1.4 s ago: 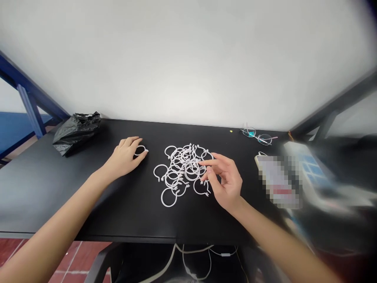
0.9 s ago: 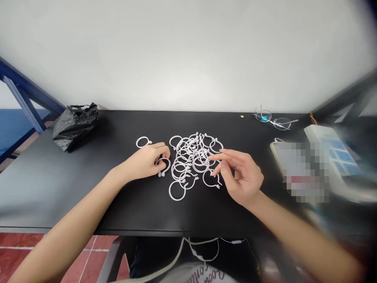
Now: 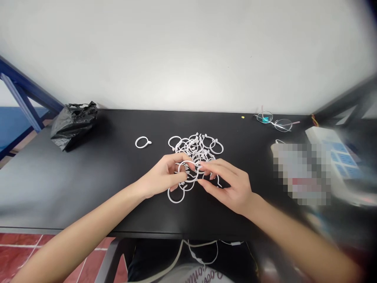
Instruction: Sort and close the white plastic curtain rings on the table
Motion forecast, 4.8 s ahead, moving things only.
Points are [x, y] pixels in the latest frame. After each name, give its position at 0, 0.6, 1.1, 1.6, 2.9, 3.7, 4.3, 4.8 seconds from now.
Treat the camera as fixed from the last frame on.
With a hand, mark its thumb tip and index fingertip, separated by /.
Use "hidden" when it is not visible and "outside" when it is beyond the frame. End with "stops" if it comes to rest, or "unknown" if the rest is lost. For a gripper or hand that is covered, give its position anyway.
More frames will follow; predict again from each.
white plastic curtain ring: [188, 171] [191, 171] [193, 171] [192, 172] [151, 149] [148, 155] stops
white plastic curtain ring: hidden hidden hidden hidden hidden [206, 152] [190, 171] [187, 178]
left hand: [187, 178]/[193, 170] [198, 180]/[194, 162] [200, 186]/[199, 159] [200, 184]/[196, 161] [157, 154]/[150, 151] [194, 167]/[196, 153] [191, 156]/[183, 173] [196, 160]/[196, 175]
right hand: [202, 181]/[199, 165] [208, 176]/[202, 175] [211, 178]/[208, 175] [214, 179]/[209, 174] [264, 158]/[259, 153] [212, 164]/[211, 166] [205, 181]/[202, 162] [204, 185]/[197, 176]

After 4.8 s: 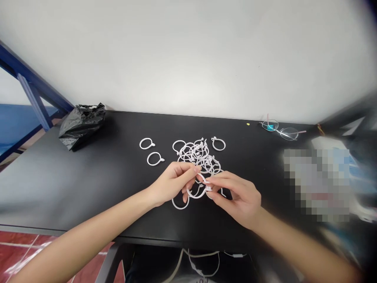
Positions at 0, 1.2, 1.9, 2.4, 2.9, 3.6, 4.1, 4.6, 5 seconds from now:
white plastic curtain ring: [196, 186] [163, 143] [151, 148] stops
white plastic curtain ring: [219, 144] [219, 144] [219, 144] [229, 146] [203, 170] [206, 181] [206, 182] [207, 185] [204, 183]
left hand: [203, 166]/[202, 182] [169, 148]/[168, 139] [160, 148]/[159, 139] [188, 165]/[198, 160] [206, 180]/[211, 164] [211, 190]/[217, 176] [210, 191]/[216, 174] [210, 194]/[221, 177] [206, 187]/[216, 182]
right hand: [210, 192]/[205, 183] [227, 169]/[225, 158] [227, 155]/[224, 151] [228, 156]/[228, 158] [211, 184]/[207, 182] [214, 182]/[210, 181] [213, 183]/[212, 185] [215, 184]/[214, 189] [214, 185]/[209, 181]

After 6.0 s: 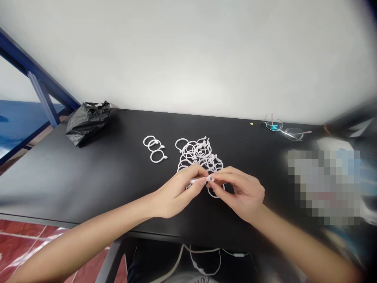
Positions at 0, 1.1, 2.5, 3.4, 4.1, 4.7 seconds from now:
white plastic curtain ring: [201, 180] hidden [166, 144] stops
white plastic curtain ring: hidden hidden hidden hidden [223, 154] [211, 163]
white plastic curtain ring: [182, 196] [182, 196] [182, 196] [203, 173] [193, 179] [193, 179]
left hand: [206, 178]/[210, 186] [184, 153]/[187, 145] [181, 156]/[192, 148] [188, 163]/[196, 151] [190, 163]/[195, 164] [201, 183]/[201, 155]
right hand: [213, 183]/[209, 179] [225, 171]/[220, 169] [210, 180]/[209, 185] [208, 180]/[203, 186] [224, 164]/[226, 161] [216, 173]/[208, 174]

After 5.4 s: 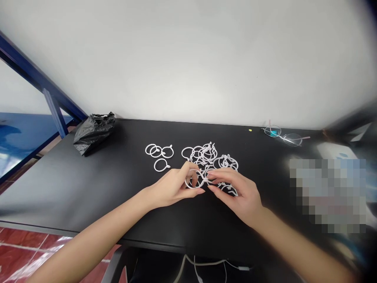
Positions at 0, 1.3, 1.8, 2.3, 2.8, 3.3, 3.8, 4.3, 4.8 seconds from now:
white plastic curtain ring: [194, 178] [157, 156] [159, 161] stops
white plastic curtain ring: [187, 153] [187, 153] [187, 153] [187, 153] [191, 157] [199, 178] [208, 168] [199, 164] [196, 162]
left hand: [203, 191]/[199, 173] [164, 154]/[167, 145] [184, 168]/[194, 164] [186, 168]/[199, 159] [190, 166]/[190, 164] [200, 185]/[207, 184] [195, 174]/[206, 170] [197, 167]/[194, 168] [191, 161]/[188, 170]
right hand: [213, 185]/[209, 178] [216, 183]/[211, 181] [217, 182]/[210, 182] [202, 193]/[196, 176] [207, 183]/[202, 172] [208, 184]/[209, 175] [215, 182]/[210, 182] [220, 177]/[217, 177] [213, 181]/[211, 182]

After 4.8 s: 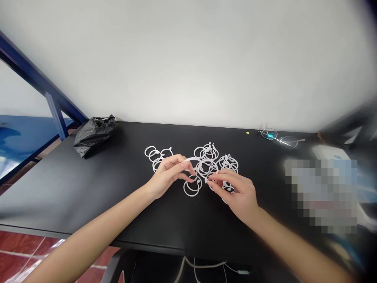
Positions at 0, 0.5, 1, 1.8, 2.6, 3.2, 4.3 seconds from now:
white plastic curtain ring: [194, 164] [199, 167] [200, 170] [201, 177] [175, 156] [165, 153] [168, 154]
left hand: [190, 163]/[187, 172] [197, 174]/[199, 177] [204, 189]/[206, 163] [202, 190]/[206, 168] [177, 165]/[177, 153] [166, 155]/[162, 146] [193, 179]/[196, 180]
right hand: [212, 182]/[209, 183] [219, 173]/[222, 165] [219, 183]/[213, 175] [218, 185]/[215, 181] [219, 183]/[224, 166] [220, 182]/[218, 173] [215, 181]/[214, 166]

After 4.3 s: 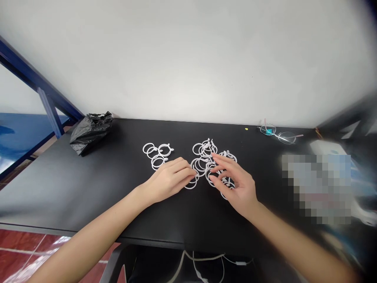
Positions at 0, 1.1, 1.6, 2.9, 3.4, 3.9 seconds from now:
white plastic curtain ring: [193, 173] [198, 174] [197, 174] [156, 180] [155, 183] [153, 166]
left hand: [192, 176]/[195, 177] [201, 190]/[201, 164] [198, 185]/[201, 165] [159, 144]/[157, 144] [159, 204]/[156, 199] [156, 167]/[144, 171]
right hand: [214, 177]/[213, 162] [213, 179]/[211, 180] [214, 179]/[209, 179] [217, 180]/[216, 174] stops

